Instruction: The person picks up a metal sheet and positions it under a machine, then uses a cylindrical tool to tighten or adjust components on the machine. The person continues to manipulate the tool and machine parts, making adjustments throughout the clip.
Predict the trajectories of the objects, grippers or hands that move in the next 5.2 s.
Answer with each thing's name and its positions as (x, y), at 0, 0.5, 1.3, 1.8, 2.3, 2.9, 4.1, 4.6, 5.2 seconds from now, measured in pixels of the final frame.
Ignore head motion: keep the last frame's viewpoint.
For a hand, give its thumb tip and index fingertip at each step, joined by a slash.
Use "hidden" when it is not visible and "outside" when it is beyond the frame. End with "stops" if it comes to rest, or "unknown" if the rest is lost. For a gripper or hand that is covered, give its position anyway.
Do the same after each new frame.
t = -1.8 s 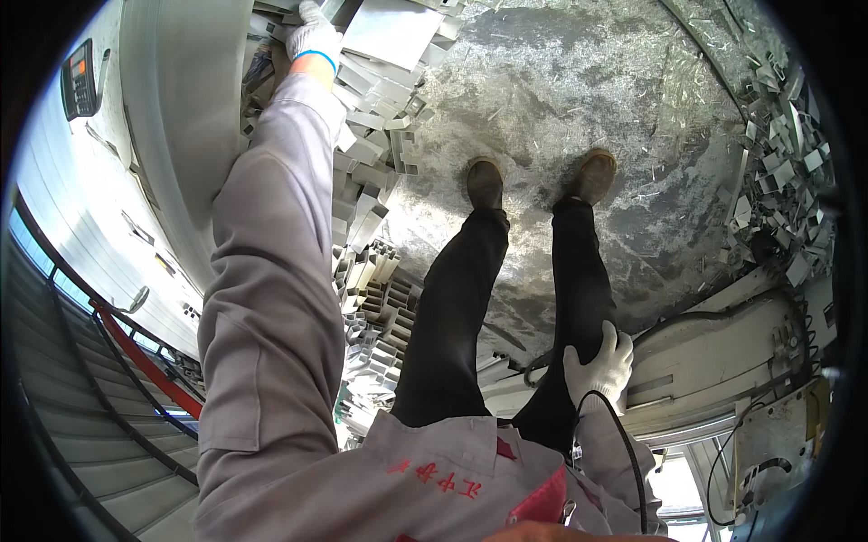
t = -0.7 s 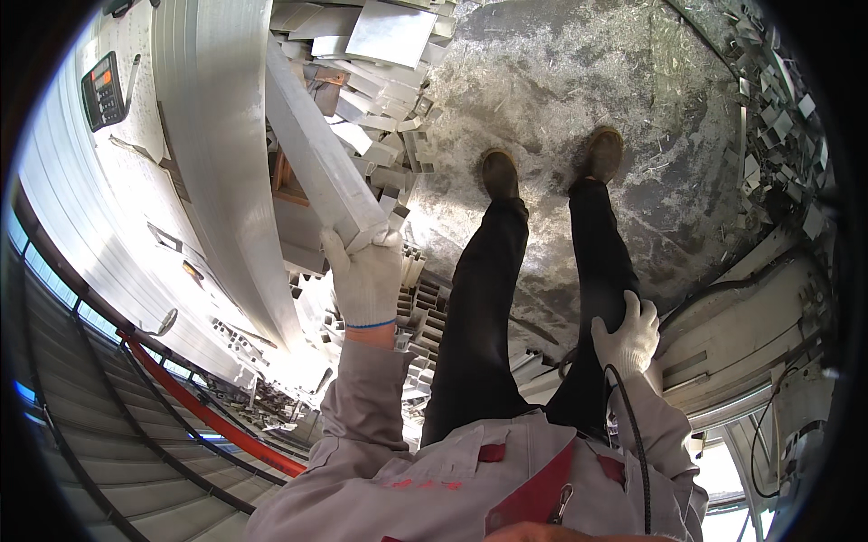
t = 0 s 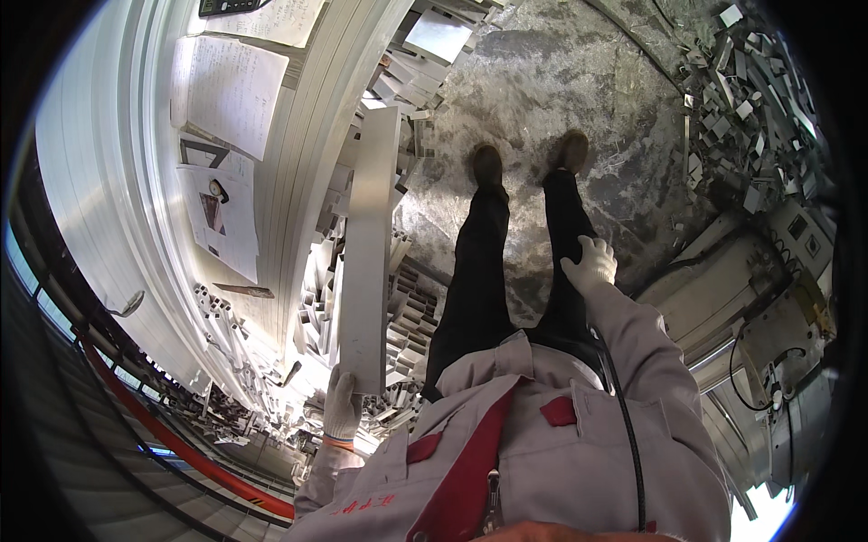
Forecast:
long rectangular aluminum tube: (368, 251) (507, 174) (581, 125) (582, 121) (586, 125) (697, 290) (771, 446) (779, 437) (775, 398)
short angle-cut aluminum tube: hidden hidden hidden hidden (353, 60) (485, 111) (702, 82) (728, 95) (682, 123)
left hand: (345, 374)/(356, 360) (464, 276)/(443, 257) (357, 10)/(339, 23) (332, 27)/(325, 28) (344, 82)/(337, 86) (409, 124)/(415, 133) (709, 51)/(691, 51) (737, 74)/(723, 67) (685, 102)/(673, 100)
right hand: (566, 261)/(584, 236) (494, 219)/(514, 208) (572, 159)/(576, 148) (572, 160)/(579, 148) (582, 153)/(578, 145) (628, 375)/(670, 343) (746, 474)/(765, 434) (758, 446)/(765, 439) (747, 410)/(760, 409)

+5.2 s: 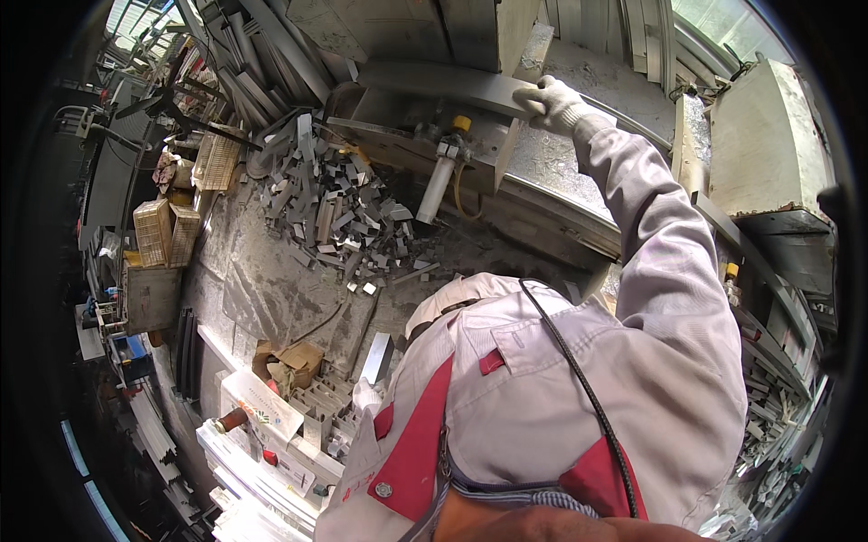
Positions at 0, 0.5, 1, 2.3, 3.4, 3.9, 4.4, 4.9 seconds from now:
short angle-cut aluminum tube: (376, 359) (350, 338) (408, 147) (473, 96) (467, 103) stops
left hand: (361, 376)/(365, 378) (334, 368)/(339, 368) (351, 219)/(362, 220) (382, 255)/(395, 250) (471, 200)/(462, 186) (455, 165)/(481, 164) (455, 169)/(475, 163) (472, 175)/(489, 171)
right hand: (532, 123)/(514, 96) (532, 126)/(516, 97) (438, 192)/(433, 132) (488, 119)/(482, 81) (453, 140)/(451, 114) (462, 139)/(463, 133) (460, 141)/(462, 139) (456, 144)/(457, 137)

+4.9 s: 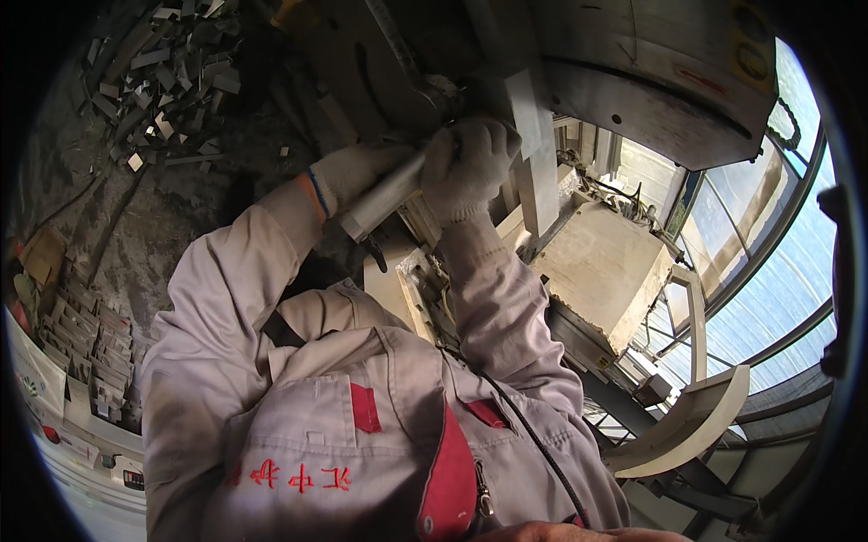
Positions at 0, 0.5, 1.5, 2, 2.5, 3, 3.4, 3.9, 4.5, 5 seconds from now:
silver clamp cylinder with yellow tip: (396, 187) (396, 189) (400, 183) (399, 187) (403, 182) (412, 183) (420, 180) (405, 185) stops
left hand: (403, 152)/(419, 157) (409, 162)/(423, 163) (400, 148)/(428, 160) (392, 146)/(424, 155) (404, 162)/(415, 166) (365, 145)/(394, 157) (381, 155)/(401, 161) (382, 152)/(411, 166) (383, 152)/(414, 164) (401, 175)/(409, 178)
right hand: (445, 133)/(456, 128) (449, 140)/(454, 138) (455, 146)/(457, 143) (461, 146)/(459, 145) (446, 151)/(455, 144) (429, 153)/(445, 147) (425, 153)/(442, 147) (436, 159)/(448, 147) stops

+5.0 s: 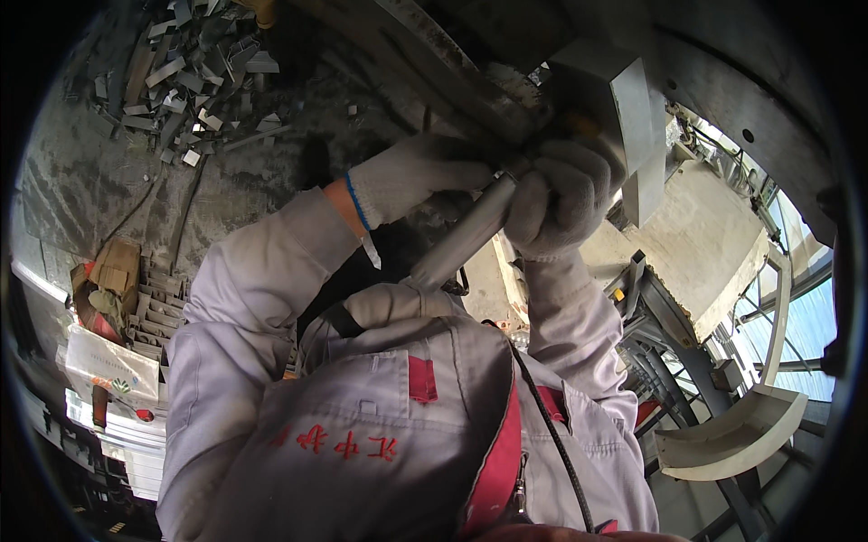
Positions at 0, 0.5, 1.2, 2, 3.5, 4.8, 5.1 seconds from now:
silver clamp cylinder with yellow tip: (473, 228) (473, 225) (420, 222) (403, 210) (435, 227) (432, 232) (433, 234)
left hand: (478, 178)/(490, 171) (479, 189)/(491, 187) (421, 114)/(444, 133) (418, 107)/(436, 122) (420, 199)/(447, 157) (447, 138)/(460, 143) (451, 152)/(458, 161)
right hand: (526, 169)/(539, 165) (520, 173)/(536, 163) (479, 165)/(509, 157) (469, 157)/(502, 152) (493, 168)/(522, 158) (488, 167)/(519, 159) (481, 176)/(514, 164)

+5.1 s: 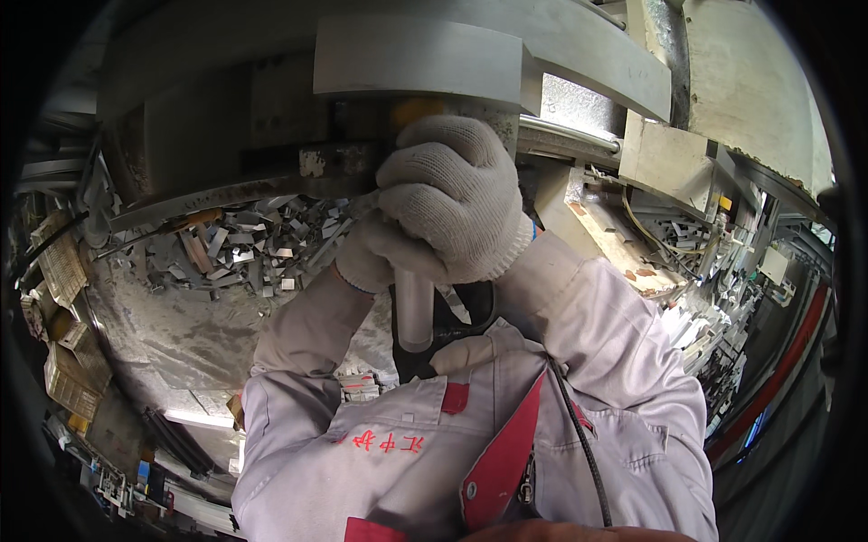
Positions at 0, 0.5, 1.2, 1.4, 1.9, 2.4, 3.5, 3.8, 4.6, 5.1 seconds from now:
silver clamp cylinder with yellow tip: (414, 293) (433, 274) (450, 253) (450, 250) (438, 246) (438, 216) (447, 255) (440, 260) (443, 264) (465, 225)
left hand: (412, 199)/(432, 197) (427, 199)/(464, 203) (447, 192)/(467, 198) (444, 192)/(470, 194) (419, 190)/(436, 164) (390, 147)/(414, 135) (458, 183)/(456, 211) (460, 198)/(447, 222) (442, 179)/(449, 221) (425, 184)/(449, 198)
right hand: (388, 234)/(397, 207) (414, 213)/(413, 192) (424, 191)/(421, 177) (421, 186)/(421, 176) (408, 179)/(408, 169) (396, 181)/(398, 167) (403, 187)/(374, 185) (407, 192)/(375, 188) (407, 188)/(373, 180) (501, 223)/(492, 215)

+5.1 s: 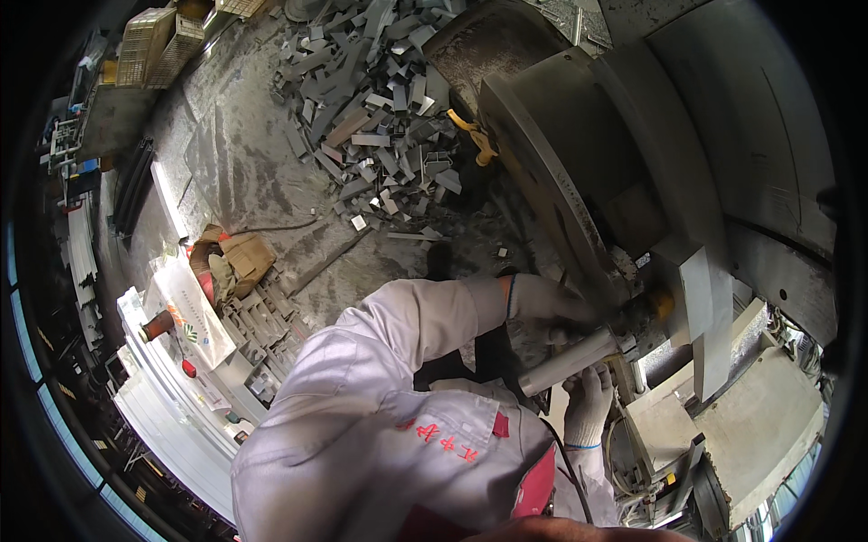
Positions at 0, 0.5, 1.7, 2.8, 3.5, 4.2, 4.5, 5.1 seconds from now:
silver clamp cylinder with yellow tip: (583, 352) (557, 334) (522, 319) (550, 337) (519, 347) (538, 357) stops
left hand: (594, 312)/(588, 330) (574, 303)/(580, 310) (541, 314)/(544, 313) (530, 356)/(524, 303) (511, 313)/(524, 284) (537, 323)/(552, 305) (550, 326)/(562, 310) (536, 332)/(555, 303)
right hand: (589, 369)/(586, 360) (565, 334)/(568, 311) (544, 312)/(539, 287) (598, 323)/(633, 311) (590, 326)/(618, 312) stops

